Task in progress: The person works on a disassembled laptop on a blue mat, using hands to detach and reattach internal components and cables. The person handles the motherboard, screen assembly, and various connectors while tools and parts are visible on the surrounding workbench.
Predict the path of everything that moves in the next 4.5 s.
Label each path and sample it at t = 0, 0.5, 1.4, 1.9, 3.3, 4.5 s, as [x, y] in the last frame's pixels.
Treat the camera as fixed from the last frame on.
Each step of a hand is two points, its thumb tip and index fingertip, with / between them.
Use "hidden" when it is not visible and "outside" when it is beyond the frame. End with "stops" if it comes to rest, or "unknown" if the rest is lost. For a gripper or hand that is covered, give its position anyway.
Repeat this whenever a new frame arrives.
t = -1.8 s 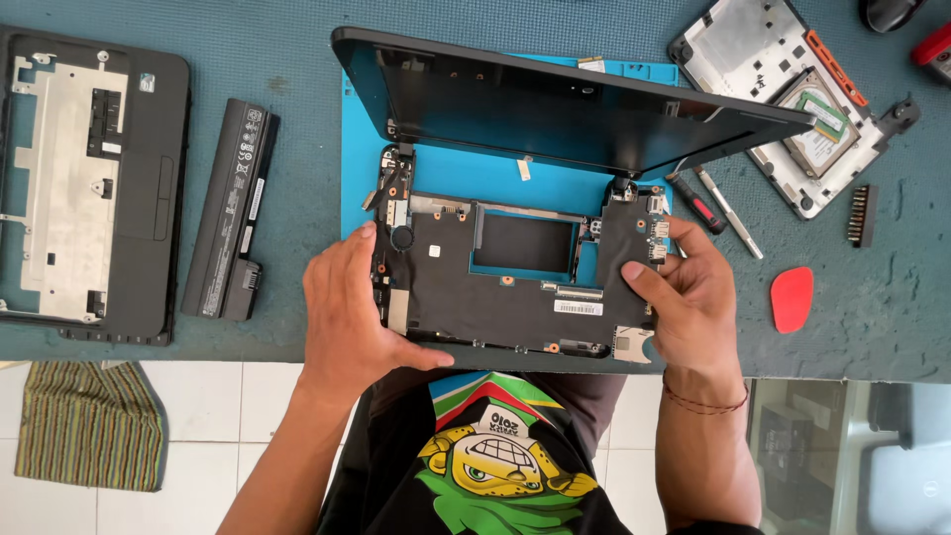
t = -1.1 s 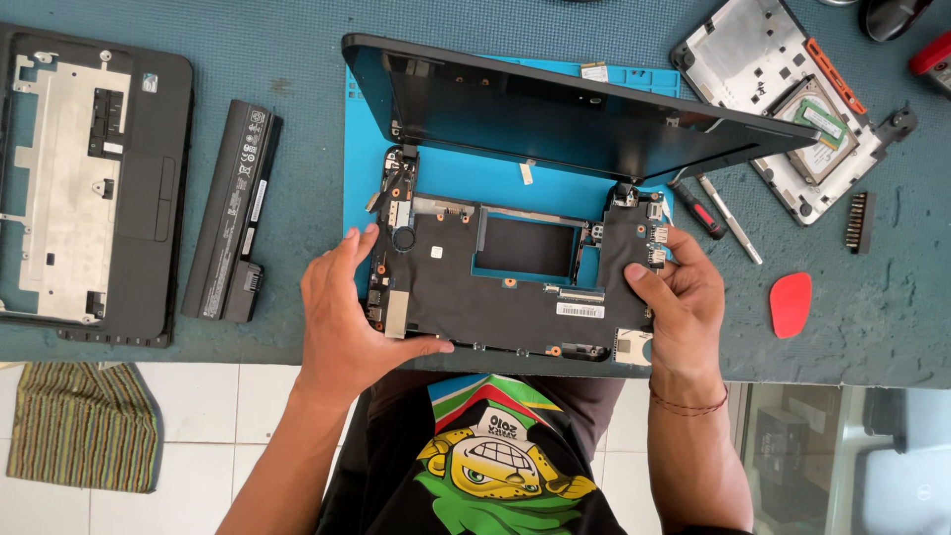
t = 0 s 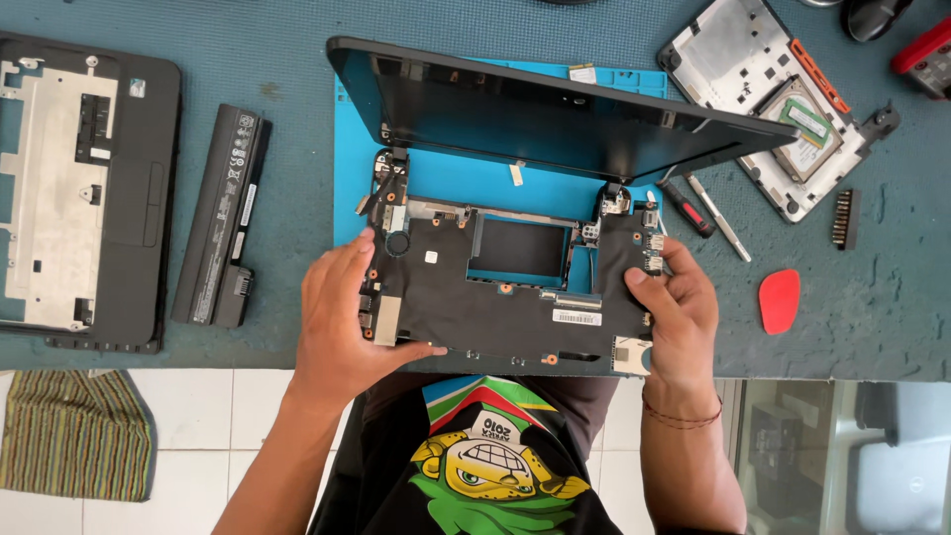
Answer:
black laptop motherboard: [510, 303] [501, 308] [544, 171] [545, 156] [538, 142] [536, 138]
left hand: [448, 348]/[371, 245] [415, 315]/[400, 290] [453, 167]/[391, 142] [422, 144]/[379, 96] [419, 147]/[374, 125] [412, 149]/[371, 133]
right hand: [636, 274]/[640, 247] [618, 294]/[638, 248] [636, 281]/[636, 233] [632, 278]/[643, 228] [639, 267]/[638, 250] [646, 194]/[657, 198]

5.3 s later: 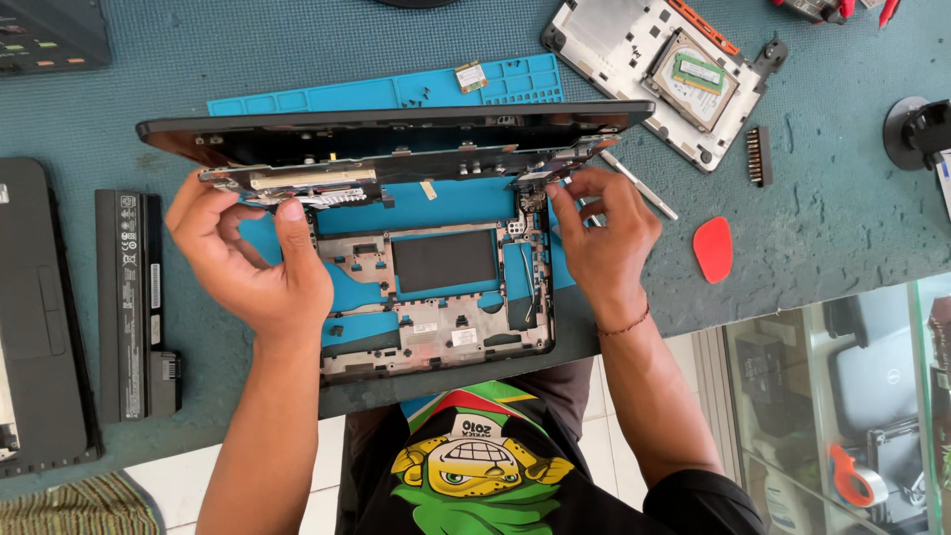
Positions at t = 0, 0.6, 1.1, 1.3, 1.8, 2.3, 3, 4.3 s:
right hand: [555, 184]/[575, 191] [533, 231]/[533, 220] [528, 226]/[528, 222] [526, 224]/[529, 217] [529, 222]/[533, 219] [528, 219]/[533, 213] [534, 205]/[535, 210] [531, 226]/[531, 227]

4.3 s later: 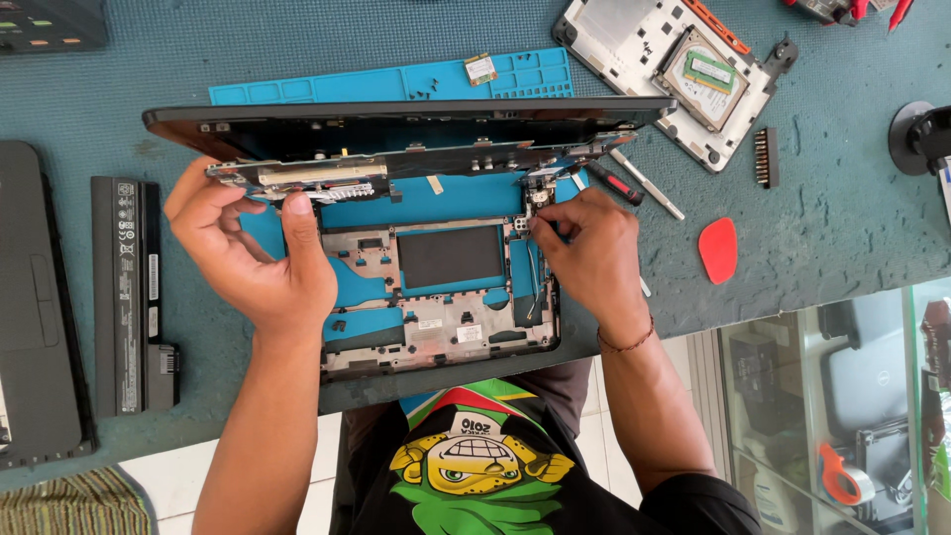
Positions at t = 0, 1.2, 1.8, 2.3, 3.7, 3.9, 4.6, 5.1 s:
black laptop motherboard: [421, 162] [420, 160] [421, 161] [423, 177] [423, 182] [426, 182] [432, 216] [451, 281]
left hand: [294, 201]/[241, 192] [295, 198]/[242, 189] [293, 199]/[244, 190] [296, 207]/[246, 206] [301, 211]/[245, 198] [300, 211]/[243, 205] [304, 233]/[252, 221] [262, 281]/[254, 235]
right hand: [539, 223]/[539, 225] [543, 214]/[548, 219] [538, 221]/[537, 220] [575, 194]/[586, 184] [530, 217]/[533, 211] [536, 214]/[537, 209] [591, 212]/[602, 167] [610, 259]/[575, 229]

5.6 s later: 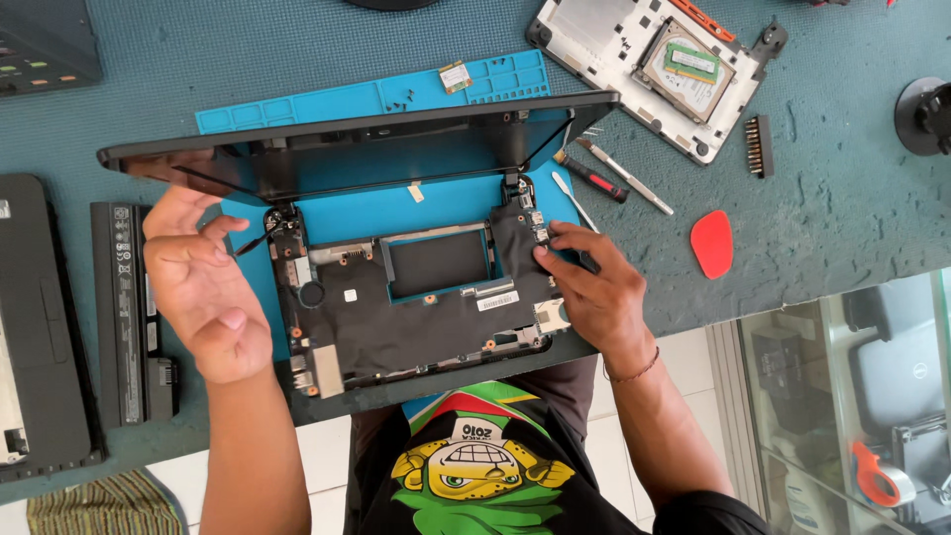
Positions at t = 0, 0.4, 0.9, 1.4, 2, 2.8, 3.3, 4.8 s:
left hand: [236, 302]/[221, 258] [248, 300]/[236, 263] [257, 297]/[251, 262] [275, 292]/[265, 258] [276, 289]/[265, 258] [274, 291]/[264, 257] [272, 289]/[258, 256] [512, 342]/[502, 296]
right hand: [552, 257]/[536, 257] [552, 266]/[535, 262] [560, 279]/[527, 266] [569, 271]/[532, 260] [572, 280]/[535, 269] [487, 354]/[481, 270] [529, 350]/[502, 225] [535, 222]/[524, 202]

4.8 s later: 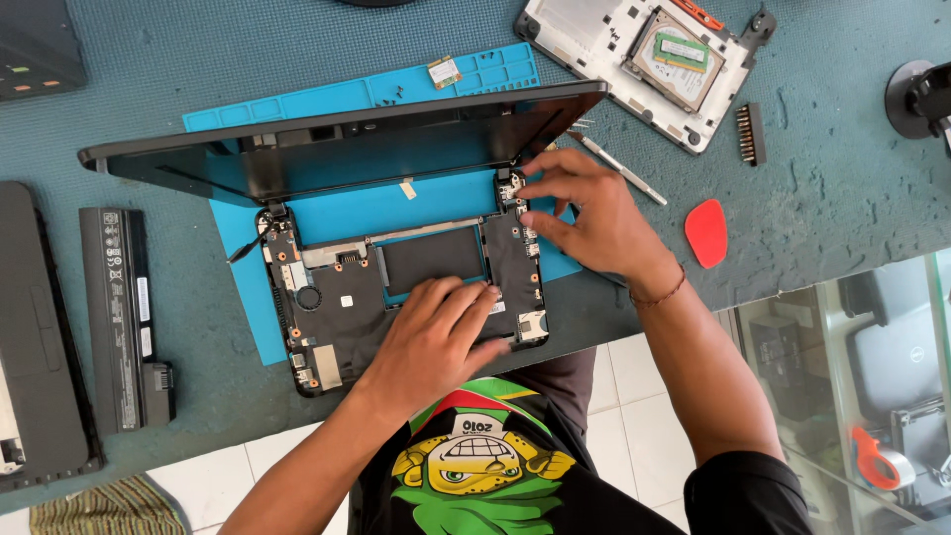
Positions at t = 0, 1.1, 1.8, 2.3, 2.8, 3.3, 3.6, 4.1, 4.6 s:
left hand: [508, 336]/[497, 290] [498, 331]/[492, 299] [498, 334]/[491, 301] [494, 330]/[488, 301] [494, 330]/[487, 300] [495, 326]/[489, 296] [494, 328]/[487, 300] [489, 339]/[485, 302] [483, 347]/[479, 302]
right hand: [528, 215]/[517, 195] [527, 219]/[518, 200] [509, 197]/[511, 195] [507, 189]/[508, 193] [508, 192]/[508, 187] [517, 197]/[511, 186] [513, 219]/[515, 193] [515, 233]/[535, 243] [515, 225]/[540, 238]

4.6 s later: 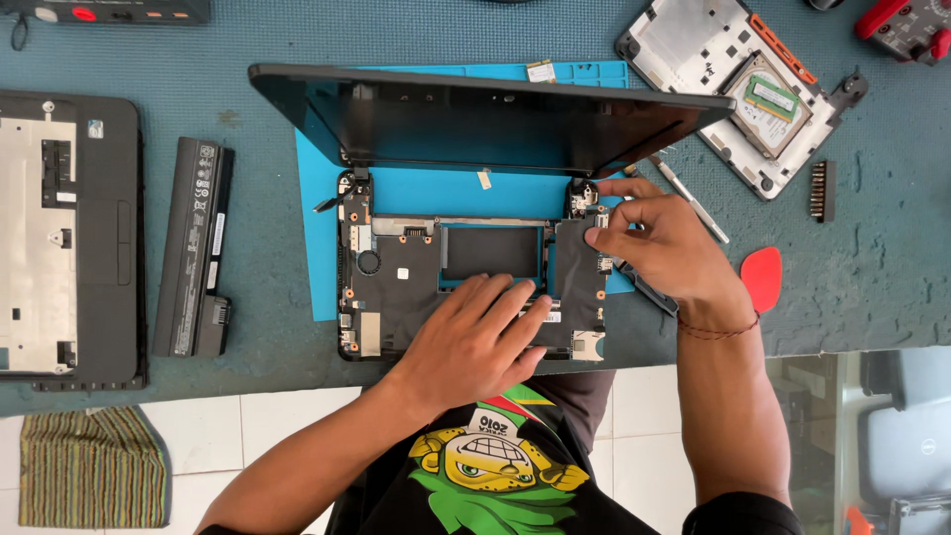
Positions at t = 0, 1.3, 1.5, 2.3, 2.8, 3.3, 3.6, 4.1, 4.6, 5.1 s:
left hand: [544, 342]/[550, 298] [325, 233]/[339, 218] [325, 239]/[344, 216] [325, 247]/[341, 226] [332, 246]/[339, 224] [331, 247]/[332, 221] [329, 256]/[334, 231] [329, 290]/[340, 259] [326, 335]/[343, 271] [329, 340]/[337, 275]
right hand: [590, 232]/[610, 249] [596, 240]/[619, 261] [592, 244]/[620, 267] [595, 242]/[621, 268] [609, 223]/[621, 268] [608, 229]/[612, 272] [605, 234]/[612, 276] [603, 232]/[610, 272] [604, 237]/[609, 274] [586, 272]/[586, 244]

